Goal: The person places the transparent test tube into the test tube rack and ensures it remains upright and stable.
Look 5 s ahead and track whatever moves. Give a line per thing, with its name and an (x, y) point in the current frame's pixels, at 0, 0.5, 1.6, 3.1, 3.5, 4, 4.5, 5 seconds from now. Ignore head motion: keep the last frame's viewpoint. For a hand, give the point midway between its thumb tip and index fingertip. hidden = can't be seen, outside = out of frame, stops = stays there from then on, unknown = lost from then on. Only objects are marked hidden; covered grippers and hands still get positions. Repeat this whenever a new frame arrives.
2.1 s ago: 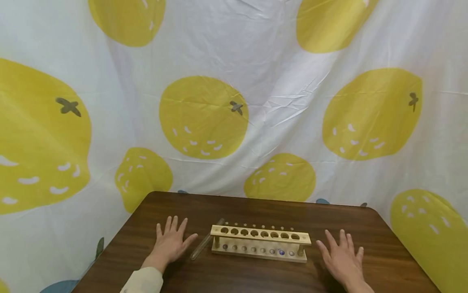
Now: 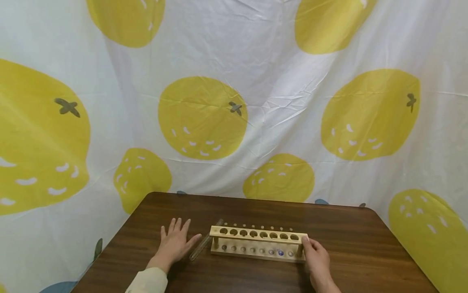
transparent glass test tube: (206, 240) (206, 240) (206, 240) (209, 237) (209, 237) (206, 234) (202, 222) (204, 210)
left hand: (200, 222) (202, 222) (209, 224) (214, 231) (213, 232) (211, 230) (207, 219) (208, 208)

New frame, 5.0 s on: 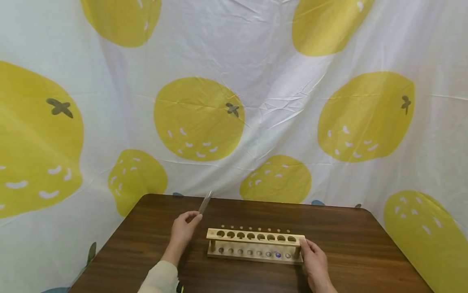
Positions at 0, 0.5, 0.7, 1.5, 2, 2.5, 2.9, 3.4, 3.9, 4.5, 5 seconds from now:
transparent glass test tube: (200, 212) (200, 209) (200, 210) (211, 204) (218, 207) (219, 212) (218, 217) (218, 222) (219, 226) stops
left hand: (205, 210) (206, 205) (206, 202) (216, 198) (223, 203) (224, 209) (223, 213) (223, 218) (224, 223) stops

